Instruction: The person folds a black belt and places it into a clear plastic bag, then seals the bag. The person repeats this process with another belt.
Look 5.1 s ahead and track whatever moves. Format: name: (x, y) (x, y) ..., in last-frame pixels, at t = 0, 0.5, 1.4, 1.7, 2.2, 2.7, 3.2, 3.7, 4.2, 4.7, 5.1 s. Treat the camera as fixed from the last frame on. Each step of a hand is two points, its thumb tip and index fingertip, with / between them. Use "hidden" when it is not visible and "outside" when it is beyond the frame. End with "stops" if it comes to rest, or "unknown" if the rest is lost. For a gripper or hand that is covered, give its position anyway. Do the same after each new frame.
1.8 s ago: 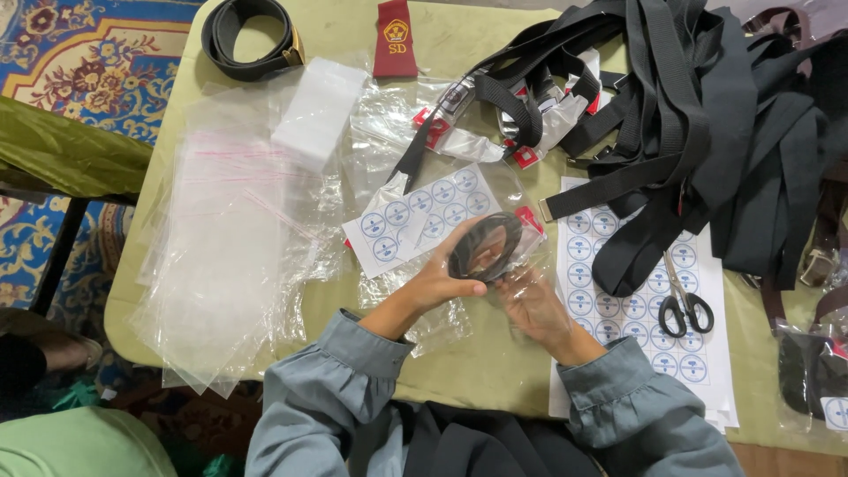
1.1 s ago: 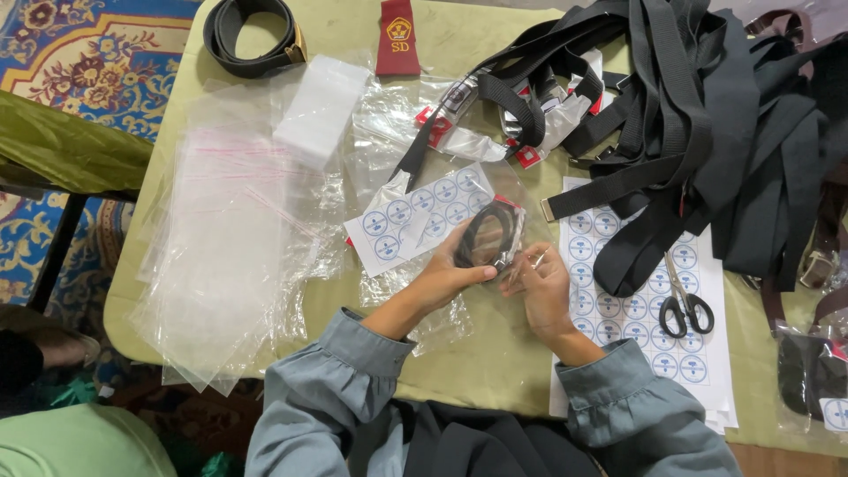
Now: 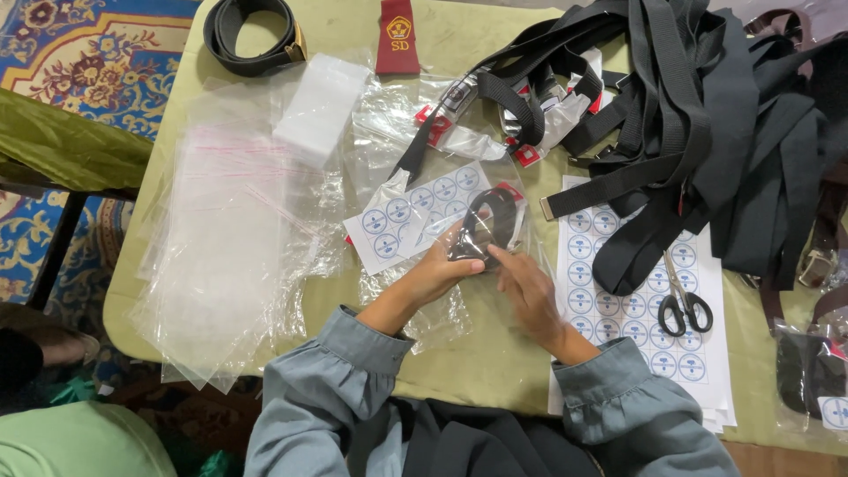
coiled black belt with red buckle: (488, 228) (504, 231) (486, 231) (490, 232) (500, 237) (487, 223) (501, 220) (498, 219) (480, 217) (484, 219) (480, 249)
clear plastic bag: (506, 246) (515, 252) (509, 249) (509, 249) (512, 249) (507, 253) (516, 258) (510, 259) (501, 260) (503, 256) (521, 273)
left hand: (484, 267)/(486, 213) (498, 281)/(500, 243) (481, 252)/(484, 206) (492, 269)/(487, 214) (508, 286)/(474, 205) (489, 243)/(485, 213) (501, 259)/(498, 220) (509, 276)/(500, 225) (483, 243)/(477, 210) (468, 238)/(494, 228) (466, 250)/(480, 247)
right hand: (504, 270)/(493, 248) (502, 270)/(505, 256) (510, 268)/(514, 257) (504, 268)/(498, 257) (507, 266)/(507, 253) (499, 272)/(510, 268) (499, 275)/(495, 263) (506, 269)/(506, 255) (505, 269)/(513, 239) (514, 264)/(518, 236) (508, 263)/(514, 257)

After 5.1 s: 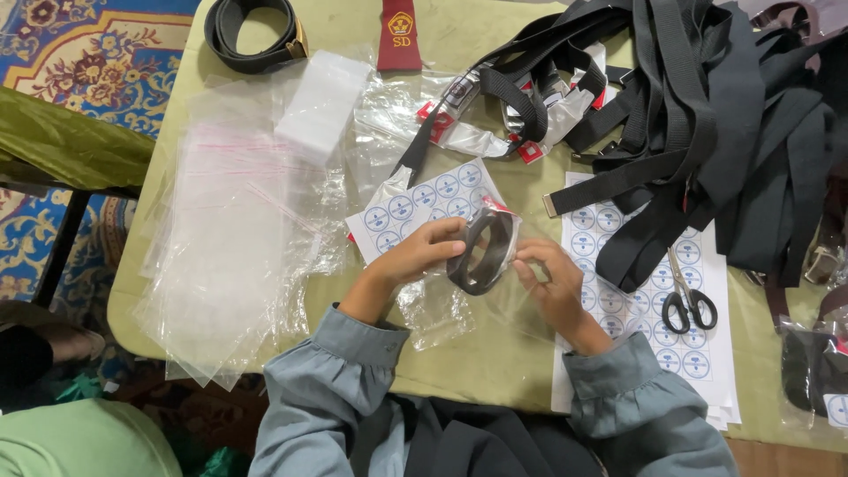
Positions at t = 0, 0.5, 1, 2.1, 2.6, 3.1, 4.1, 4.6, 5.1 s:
coiled black belt with red buckle: (482, 248) (476, 254) (471, 249) (475, 228) (514, 274) (516, 276) (518, 264) (517, 269) (520, 278)
clear plastic bag: (523, 272) (526, 277) (534, 265) (569, 187) (537, 210) (538, 206) (543, 194) (535, 202) (534, 212)
left hand: (468, 248)/(482, 245) (475, 253)/(485, 236) (483, 256)/(488, 224) (450, 234)/(465, 183) (472, 238)/(478, 221) (481, 251)/(479, 251) (467, 230)/(472, 239) (481, 238)/(480, 240) (492, 255)/(491, 253)
right hand: (510, 261)/(516, 255) (503, 265)/(510, 260) (508, 259)/(506, 251) (549, 250)/(540, 212) (571, 228)/(544, 218) (567, 225)/(540, 217) (580, 218)/(556, 211) (578, 221)/(552, 214) (568, 226)/(541, 221)

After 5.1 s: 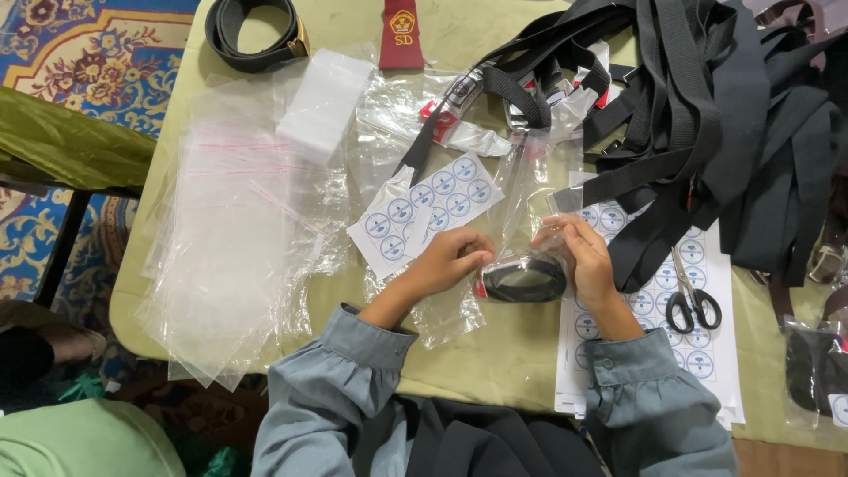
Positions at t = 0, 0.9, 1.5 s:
coiled black belt with red buckle: (522, 278) (528, 263) (527, 260)
clear plastic bag: (535, 212) (554, 194) (543, 195)
left hand: (493, 255)/(493, 252) (473, 231)/(471, 238) (475, 234)/(471, 216)
right hand: (570, 226)/(542, 221) (592, 216)/(569, 208) (597, 214)/(583, 202)

